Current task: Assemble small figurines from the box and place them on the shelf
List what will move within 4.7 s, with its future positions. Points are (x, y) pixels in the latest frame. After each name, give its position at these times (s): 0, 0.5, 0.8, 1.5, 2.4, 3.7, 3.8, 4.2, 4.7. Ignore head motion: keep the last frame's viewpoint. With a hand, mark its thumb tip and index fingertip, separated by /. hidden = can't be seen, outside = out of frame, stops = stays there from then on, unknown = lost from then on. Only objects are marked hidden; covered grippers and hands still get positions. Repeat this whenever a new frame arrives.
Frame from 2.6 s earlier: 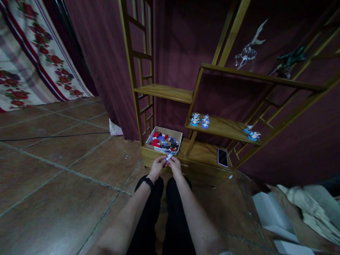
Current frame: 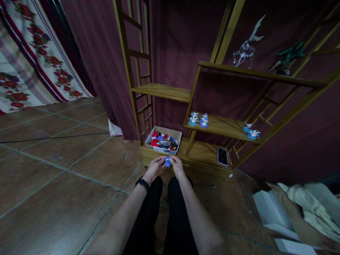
purple and white figurine on round base: (168, 162) (167, 163) (168, 163) (165, 161) (170, 158) (237, 123) stops
right hand: (170, 159)/(168, 158) (169, 160)/(168, 156) (169, 161)/(168, 156) (166, 161)/(165, 157) (170, 158)/(171, 155) (238, 124)/(237, 121) (239, 124)/(237, 120) stops

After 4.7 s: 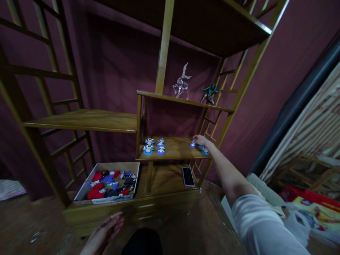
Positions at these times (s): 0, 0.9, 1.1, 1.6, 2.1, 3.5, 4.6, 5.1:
round purple figurine base: hidden hidden hidden hidden hidden hidden (106, 185) (80, 192)
left hand: (121, 218)/(121, 213) (120, 220)/(119, 214) (119, 220)/(119, 214) (118, 219)/(118, 216) (110, 226)/(110, 222) (77, 189)/(76, 185) (99, 187)/(99, 186) (78, 188)/(82, 186)
right hand: (194, 143)/(193, 139) (193, 147)/(192, 140) (192, 147)/(192, 139) (192, 148)/(192, 140) (190, 137)/(191, 132) (120, 177)/(115, 177) (108, 185)/(108, 184) (119, 176)/(115, 176)

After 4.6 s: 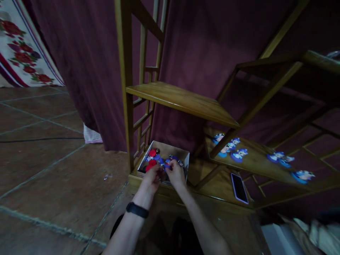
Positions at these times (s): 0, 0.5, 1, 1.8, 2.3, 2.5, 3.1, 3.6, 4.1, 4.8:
round purple figurine base: (166, 166) (147, 165) (148, 162) (165, 167) (165, 167) (165, 168) (165, 167) (166, 167) stops
left hand: (162, 167)/(162, 166) (145, 161)/(148, 160) (144, 160)/(149, 159) (161, 163)/(165, 164) (162, 164)/(166, 165) (163, 166)/(165, 165) (162, 164)/(163, 165) (165, 168)/(164, 166) stops
right hand: (168, 168)/(168, 166) (176, 161)/(172, 160) (159, 161)/(159, 158) (178, 161)/(181, 159) (174, 161)/(175, 156) (172, 163)/(173, 158) (169, 165)/(171, 159) (170, 165)/(172, 160) (170, 167)/(170, 162) (170, 168)/(171, 162)

